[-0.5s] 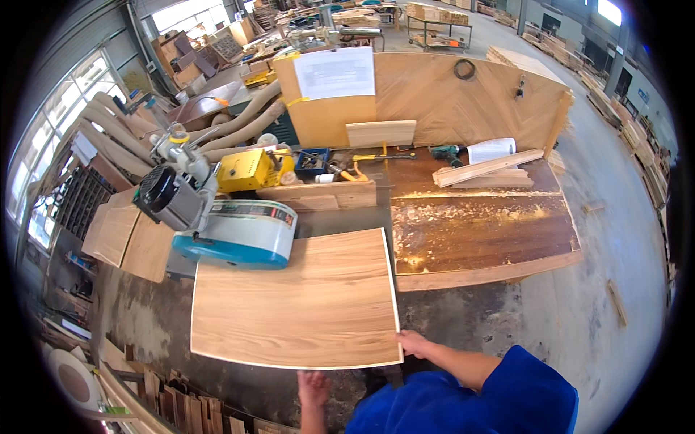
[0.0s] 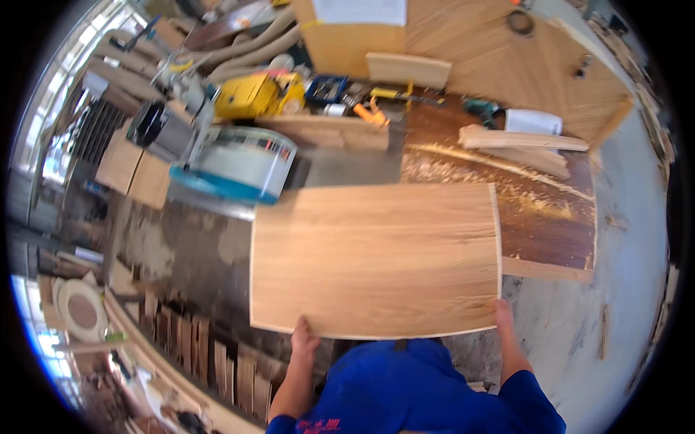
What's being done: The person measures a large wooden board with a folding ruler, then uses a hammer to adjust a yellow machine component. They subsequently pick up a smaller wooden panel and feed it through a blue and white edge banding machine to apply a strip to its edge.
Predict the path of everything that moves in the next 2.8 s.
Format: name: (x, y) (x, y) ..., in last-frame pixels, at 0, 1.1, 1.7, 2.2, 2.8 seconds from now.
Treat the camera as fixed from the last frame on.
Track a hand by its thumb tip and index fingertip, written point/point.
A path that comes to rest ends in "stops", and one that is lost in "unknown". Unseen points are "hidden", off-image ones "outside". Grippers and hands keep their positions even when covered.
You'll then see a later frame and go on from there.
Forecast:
large wood-grain panel: (376, 263) (401, 236) (377, 233) (361, 225) (342, 219)
left hand: (301, 314)/(308, 312) (331, 278)/(333, 278) (300, 272)/(303, 274) (276, 260)/(281, 263) (286, 288)/(301, 295)
right hand: (495, 300)/(491, 304) (517, 294)/(515, 301) (491, 291)/(486, 296) (467, 288)/(476, 280) (433, 281)/(439, 260)

